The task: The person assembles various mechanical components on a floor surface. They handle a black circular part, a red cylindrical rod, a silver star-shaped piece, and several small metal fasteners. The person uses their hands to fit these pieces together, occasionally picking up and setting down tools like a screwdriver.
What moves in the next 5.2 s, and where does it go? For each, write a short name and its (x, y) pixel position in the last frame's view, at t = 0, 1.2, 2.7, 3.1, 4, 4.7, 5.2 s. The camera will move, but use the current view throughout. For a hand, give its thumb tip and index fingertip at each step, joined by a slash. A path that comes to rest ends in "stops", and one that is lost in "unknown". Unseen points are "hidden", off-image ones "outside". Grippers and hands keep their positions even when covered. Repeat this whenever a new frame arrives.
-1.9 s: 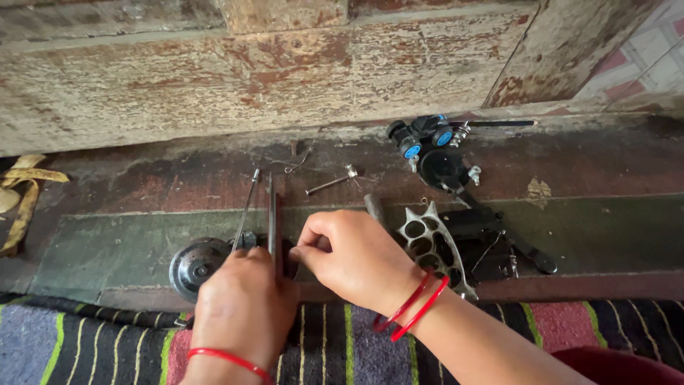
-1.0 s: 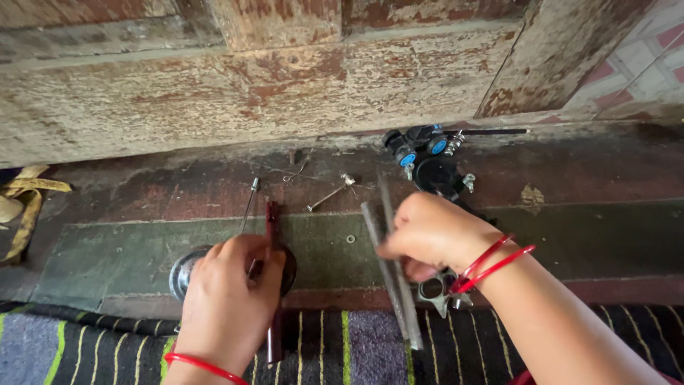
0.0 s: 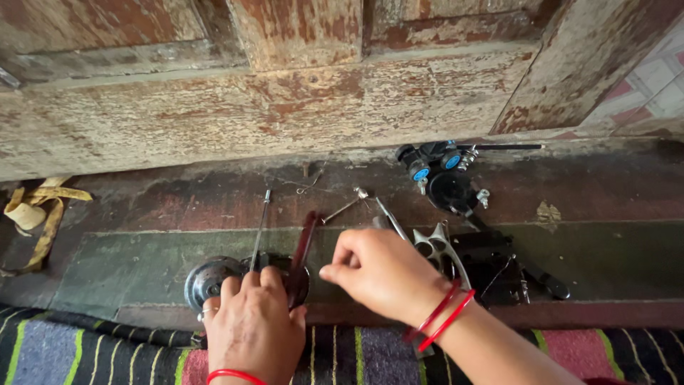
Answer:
dark red rod: (296, 273) (430, 273) (415, 286) stops
small black block: hidden hidden hidden (320, 288) (416, 284) hidden hidden
black round dish: (284, 280) (284, 280) (284, 280) (284, 280) (284, 280) (284, 280) (305, 245)
left hand: (295, 310)/(273, 286) (292, 309)/(287, 281) (285, 318)/(279, 295) (311, 282)/(305, 274) (286, 323)/(262, 284) (303, 299)/(270, 272) (273, 246)/(270, 245)
right hand: (321, 273)/(341, 270) (415, 281)/(449, 284) (395, 265)/(427, 276) (353, 241)/(358, 247) (406, 278)/(431, 264) (352, 237)/(372, 240) (330, 240)/(328, 197)

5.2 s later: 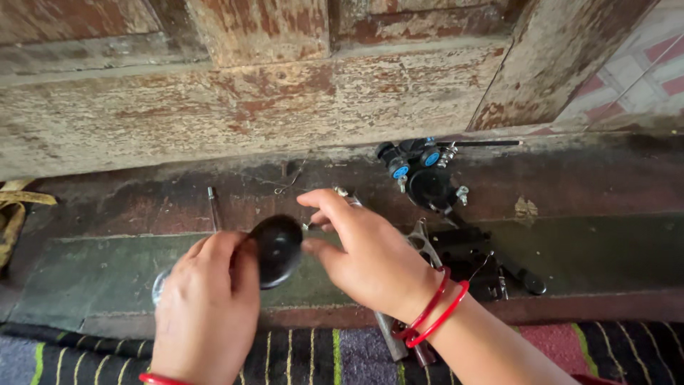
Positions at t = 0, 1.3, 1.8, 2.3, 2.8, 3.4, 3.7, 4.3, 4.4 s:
black round dish: (273, 251) (429, 249) (435, 280) (435, 280) (435, 280) (435, 280) hidden hidden hidden
thin threaded steel rod: (215, 212) (215, 212) (215, 212) (215, 212) (285, 229) (377, 221) (398, 280) (389, 330) (389, 330)
black round disc: hidden (230, 268) (230, 268) (245, 273) (239, 256) (265, 281) (270, 282) (303, 280) (306, 277)
left hand: (247, 251)/(246, 251) (250, 297)/(227, 254) (255, 288)/(232, 252) (257, 288)/(233, 249) (235, 251)/(249, 247) (247, 243)/(276, 250) (248, 255)/(268, 253) (276, 257)/(302, 255) (274, 252)/(302, 248)
right hand: (304, 245)/(301, 200) (407, 240)/(399, 237) (320, 253)/(327, 252) (313, 255)/(321, 257) (304, 253)/(291, 213) (368, 222)/(368, 231) (406, 291)/(411, 282) (295, 295)/(307, 269) (302, 286)/(314, 264)

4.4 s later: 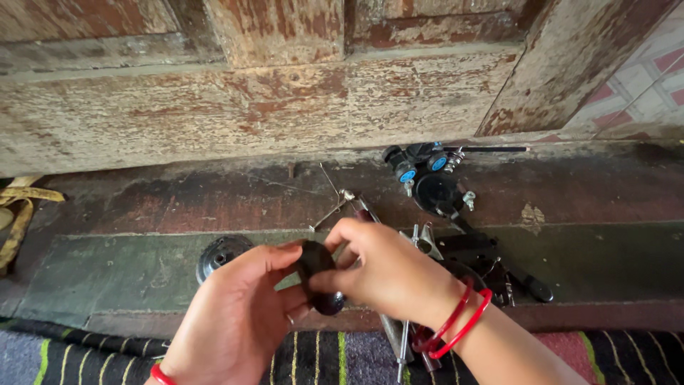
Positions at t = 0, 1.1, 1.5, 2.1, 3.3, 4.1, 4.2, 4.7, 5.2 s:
black round disc: (320, 277) hidden hidden (455, 324) stops
domed metal disc with hub: (227, 262) (232, 259) (243, 265) (300, 246) (413, 272) stops
silver slotted needle plate: hidden (240, 326) (240, 326) hidden hidden (297, 301) (307, 304) (409, 254) (398, 256)
dark metal lever bracket: hidden hidden hidden hidden (242, 311) (270, 266) (281, 266) (274, 272) (270, 265)
left hand: (287, 250)/(314, 248) (240, 291)/(204, 270) (246, 285)/(226, 252) (276, 253)/(267, 246) (257, 337)/(222, 294) (278, 279)/(285, 267) (284, 277)/(293, 269) (274, 266)/(281, 258) (267, 253)/(272, 253)
right hand: (314, 286)/(325, 264) (398, 264)/(399, 263) (374, 241)/(379, 247) (300, 248)/(308, 198) (401, 223)/(415, 206) (301, 301)/(287, 260) (303, 291)/(293, 259) (407, 228)/(407, 229) (406, 236)/(403, 229)

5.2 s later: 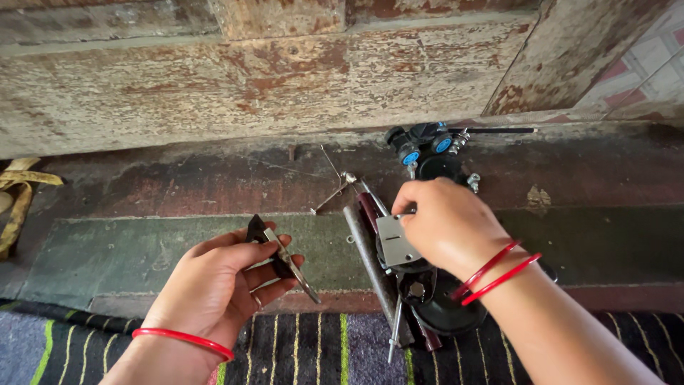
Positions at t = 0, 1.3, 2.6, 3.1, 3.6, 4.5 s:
silver slotted needle plate: (398, 240) (414, 205) hidden hidden hidden hidden
rounded silver needle plate: (293, 267) (320, 267) (320, 267) (316, 268) (319, 274) (435, 230)
dark metal lever bracket: (267, 246) (291, 246) (393, 222) (411, 248) (425, 279) (425, 279)
left hand: (264, 235)/(270, 235) (269, 227)/(282, 236) (320, 280)/(308, 235) (316, 292)/(302, 231) (317, 267)/(309, 269) (331, 233)/(345, 217)
right hand: (406, 218)/(402, 212) (410, 217)/(415, 193) (399, 206)/(414, 226) (426, 235)/(426, 230) (368, 205)/(358, 194) (426, 214)/(420, 207)

